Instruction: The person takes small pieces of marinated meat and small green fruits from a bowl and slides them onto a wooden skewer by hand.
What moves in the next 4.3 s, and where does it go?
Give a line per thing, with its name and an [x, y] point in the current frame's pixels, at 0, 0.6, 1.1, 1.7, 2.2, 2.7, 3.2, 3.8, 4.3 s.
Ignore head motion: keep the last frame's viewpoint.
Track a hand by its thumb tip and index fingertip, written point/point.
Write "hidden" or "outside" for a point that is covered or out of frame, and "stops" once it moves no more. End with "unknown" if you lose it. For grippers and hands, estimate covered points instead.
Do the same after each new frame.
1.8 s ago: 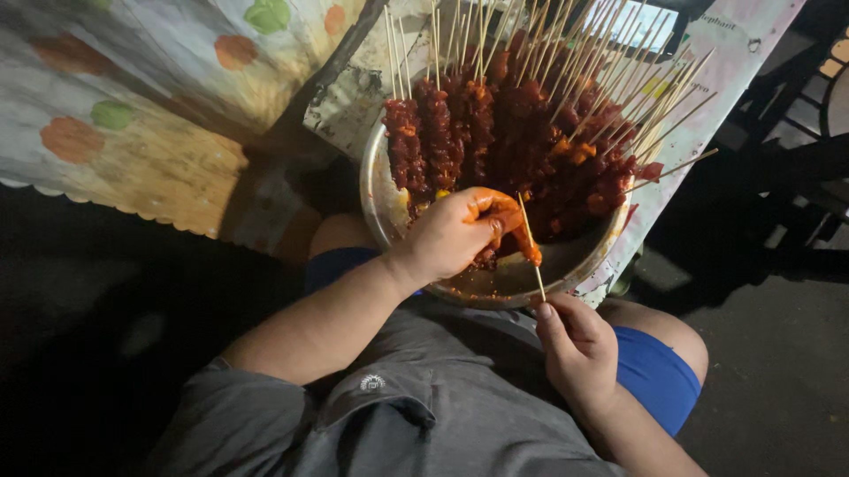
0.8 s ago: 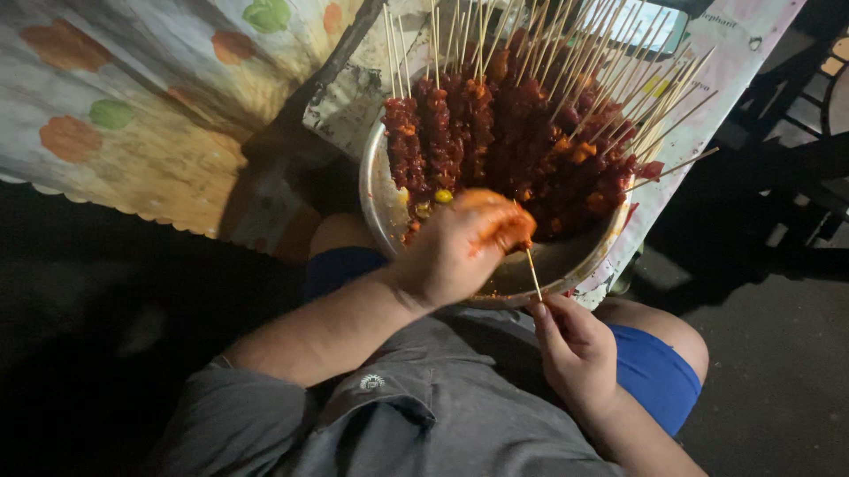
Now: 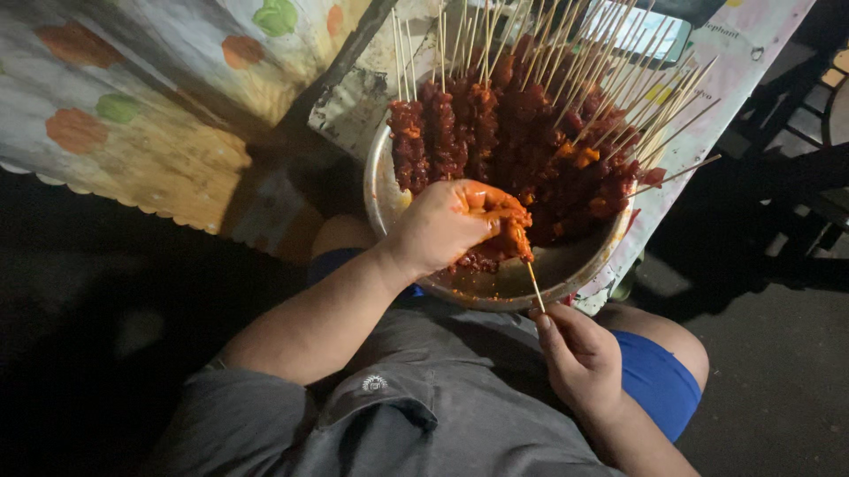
wooden skewer: [529, 264] [527, 264] [528, 265] [538, 254] [531, 247] [532, 250] [531, 255] [536, 256] [539, 256]
orange fatty meat piece: [519, 238] [520, 237] [521, 235] [542, 263] [530, 244] [530, 241] [524, 229] [522, 216] [528, 217]
left hand: [504, 221]/[524, 211] [520, 212]/[531, 213] [507, 199]/[534, 210] [544, 243]/[565, 244] [537, 246]/[549, 237] [521, 227]/[538, 214] [534, 241]/[548, 231] [496, 191]/[509, 181] [511, 207]/[519, 183]

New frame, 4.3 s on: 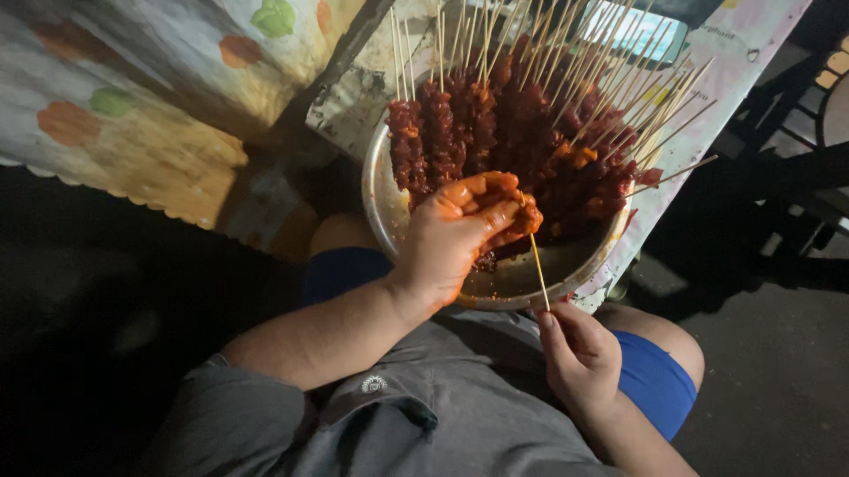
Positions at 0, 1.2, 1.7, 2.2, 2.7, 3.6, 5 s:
wooden skewer: [536, 256] [524, 260] [530, 259] [526, 255] [537, 241] [541, 243] [500, 254]
orange fatty meat piece: [525, 217] [514, 222] [522, 225] [527, 232] [537, 254] [542, 254] [509, 274]
left hand: [509, 207]/[516, 183] [507, 196]/[518, 180] [511, 194]/[537, 213] [530, 210]/[554, 233] [546, 261]/[557, 234] [430, 242]/[427, 238] [458, 168]/[474, 175]
right hand: [544, 320]/[542, 311] [542, 325]/[536, 315] [541, 324]/[536, 316] [535, 320]/[532, 315] [537, 309]/[535, 301] [551, 310]/[541, 307] [524, 326]/[520, 319]

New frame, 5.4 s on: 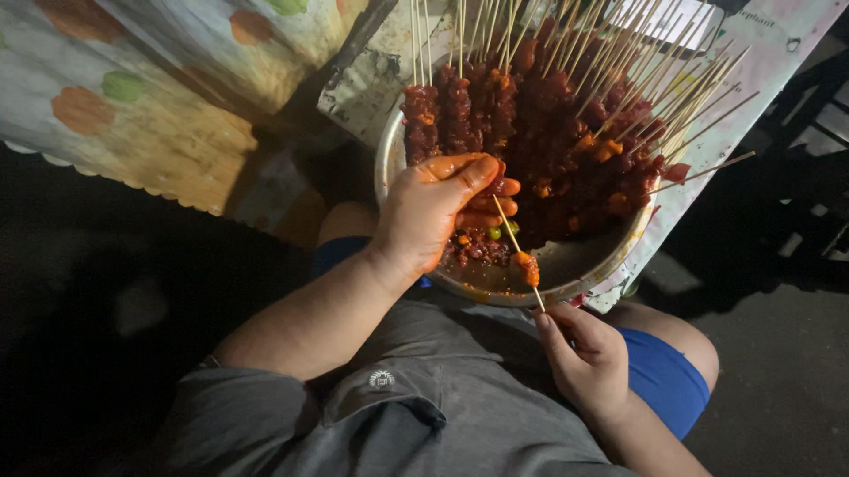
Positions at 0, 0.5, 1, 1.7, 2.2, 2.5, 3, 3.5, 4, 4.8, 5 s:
wooden skewer: [519, 249] [522, 247] [527, 249] [532, 251] [551, 238] [556, 237] [555, 237] [554, 239] [522, 247] [528, 248] [529, 249]
orange fatty meat piece: [527, 269] [531, 267] [534, 268] [541, 267] [556, 253] [561, 253] [559, 255] [559, 256] [530, 264] [536, 269] [538, 270]
red marinated meat piece: [492, 183] [502, 187] [509, 196] [535, 239] [548, 225] [553, 223] [553, 225] [552, 226] [518, 236] [525, 242] [527, 241]
red marinated meat piece: hidden hidden hidden hidden hidden hidden hidden [486, 182] [491, 176] [512, 194] [513, 192]
left hand: [483, 160]/[500, 164] [489, 169]/[508, 169] [498, 183]/[517, 182] [541, 241]/[547, 240] [478, 204]/[475, 186] [462, 213]/[475, 208] [474, 218]/[475, 215] [491, 175]/[503, 169] [481, 153]/[500, 150] [504, 180]/[516, 175] [498, 177]/[513, 175]
right hand: [541, 321]/[537, 311] [543, 317]/[540, 309] [544, 314]/[548, 308] [547, 317]/[547, 312] [559, 311]/[555, 302] [563, 309]/[560, 301] [563, 311]/[558, 302] [562, 310]/[558, 301] [542, 316]/[541, 305] [546, 318]/[546, 308] [546, 316]/[548, 308]

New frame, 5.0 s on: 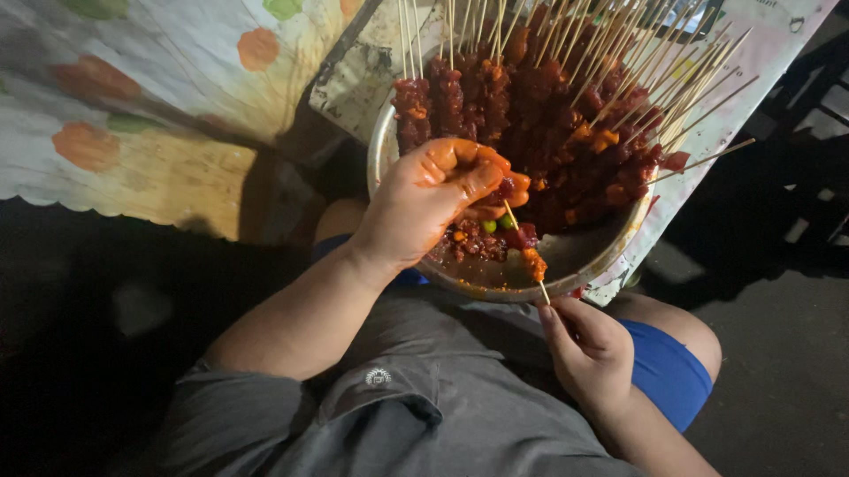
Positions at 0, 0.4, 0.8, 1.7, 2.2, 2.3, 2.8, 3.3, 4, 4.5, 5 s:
wooden skewer: [525, 244] [524, 244] [526, 249] [532, 251] [542, 243] [538, 239] [539, 237] [531, 241] [546, 229] stops
orange fatty meat piece: [535, 265] [535, 268] [537, 272] [541, 270] [545, 261] [544, 257] [544, 259] [538, 269] [554, 261] stops
red marinated meat piece: [523, 236] [523, 240] [526, 245] [531, 244] [539, 232] [537, 228] [537, 225] [530, 228] [549, 242] stops
red marinated meat piece: [504, 187] [506, 198] [514, 209] [521, 213] [538, 217] [532, 210] [530, 204] [524, 210] [543, 224] stops
left hand: [488, 172]/[504, 169] [495, 180]/[506, 180] [517, 211]/[526, 211] [513, 196]/[541, 210] [521, 217]/[543, 189] [542, 236]/[559, 212] [547, 234]/[562, 249] [520, 192]/[544, 198] [485, 178]/[494, 164] [439, 238]/[438, 234] [445, 236]/[442, 221]
right hand: [544, 312]/[545, 303] [543, 311]/[545, 303] [545, 315]/[546, 305] [549, 315]/[551, 307] [549, 311]/[547, 308] [547, 309]/[543, 302] [549, 314]/[545, 307] [544, 316]/[543, 309] [558, 308]/[551, 303] stops

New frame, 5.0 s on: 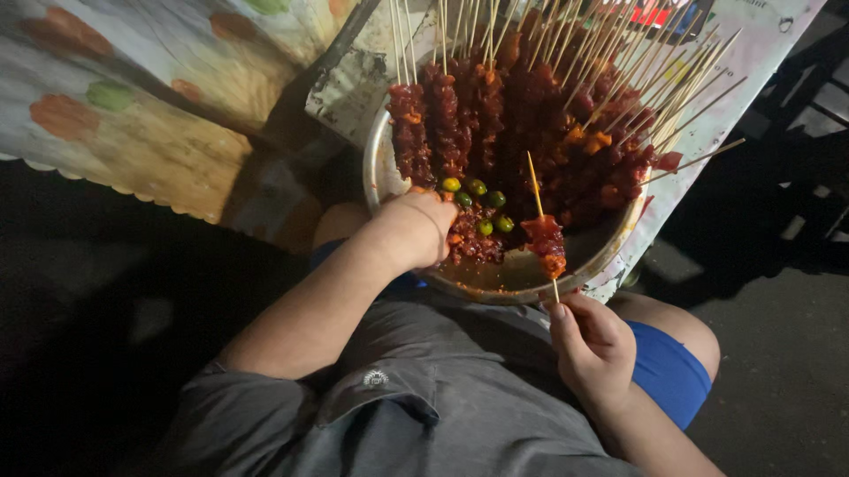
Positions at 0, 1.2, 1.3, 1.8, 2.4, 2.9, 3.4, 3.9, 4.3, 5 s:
wooden skewer: [545, 232] [507, 241] [507, 241] [504, 245] [515, 247] [522, 244] [520, 243] [557, 229] [561, 228] [555, 232]
orange fatty meat piece: [552, 265] [524, 274] [524, 275] [521, 278] [531, 280] [534, 278] [534, 275] [563, 262] stops
red marinated meat piece: [548, 246] [517, 258] [517, 259] [514, 264] [524, 265] [529, 262] [528, 259] [560, 245] stops
red marinated meat piece: [541, 229] [509, 243] [510, 245] [507, 250] [517, 250] [522, 244] [521, 243] [554, 225] [558, 224] [552, 228]
red marinated meat piece: hidden [466, 167] [467, 171] [472, 186] [496, 203] [511, 220] [510, 217] [551, 199] [555, 198] [549, 202]
left hand: [442, 239]/[439, 224] [446, 145]/[479, 152] [450, 146]/[479, 152] [461, 162]/[487, 164] [480, 182]/[508, 183] [504, 205]/[526, 207] [517, 229]/[528, 214] [435, 188]/[430, 178] [420, 213]/[421, 213] [419, 248]/[417, 245]
right hand: [557, 312]/[550, 304] [538, 316]/[534, 308] [537, 316]/[534, 308] [535, 319]/[530, 310] [541, 317]/[538, 311] [543, 318]/[540, 312] [544, 316]/[541, 310] [567, 309]/[559, 303] stops

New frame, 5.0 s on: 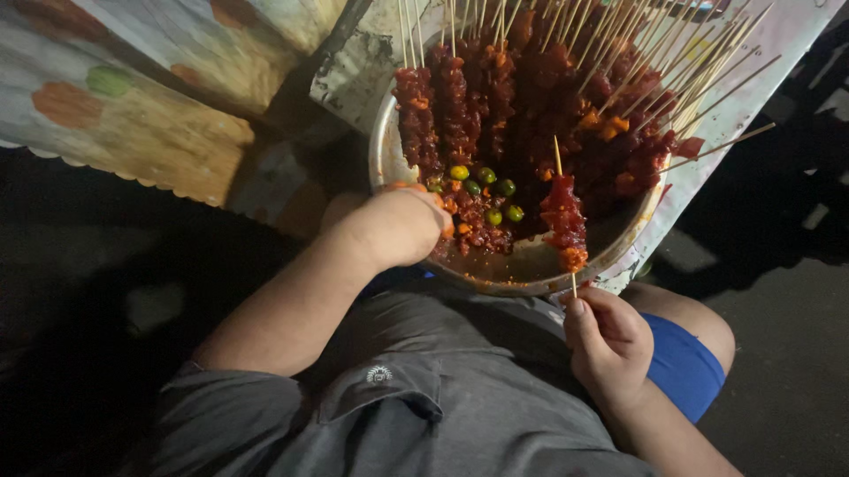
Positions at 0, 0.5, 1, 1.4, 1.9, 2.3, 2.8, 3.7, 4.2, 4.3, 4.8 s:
wooden skewer: [566, 223] [562, 223] [566, 223] [534, 232] [516, 240] [518, 239] [520, 244] [529, 244] stops
orange fatty meat piece: [572, 257] [569, 259] [572, 258] [547, 263] [533, 271] [537, 271] [535, 278] [548, 283] stops
red marinated meat piece: [569, 238] [567, 240] [569, 239] [541, 247] [525, 255] [529, 256] [528, 263] [542, 266] stops
red marinated meat piece: [564, 219] [561, 220] [563, 220] [533, 229] [516, 239] [520, 240] [520, 247] [532, 250] stops
red marinated meat piece: [561, 192] [557, 194] [559, 193] [523, 204] [505, 217] [507, 219] [509, 225] [521, 229] stops
red marinated meat piece: hidden hidden [449, 182] [459, 160] [462, 155] [471, 169] [477, 181] [491, 197] [493, 206] stops
left hand: [426, 239]/[424, 235] [410, 247]/[421, 250] [456, 190]/[469, 185] [458, 152]/[466, 146] [455, 140]/[471, 130] [462, 151]/[470, 142] [473, 165]/[478, 153] [467, 163]/[489, 163] [484, 176]/[512, 176] [482, 177]/[510, 177] [471, 175]/[508, 174]
right hand: [576, 308]/[569, 301] [573, 305]/[565, 300] [576, 305]/[568, 300] [557, 310]/[550, 305] [544, 314]/[541, 305] [547, 311]/[546, 303] [546, 315]/[545, 304] [557, 318]/[558, 308] stops

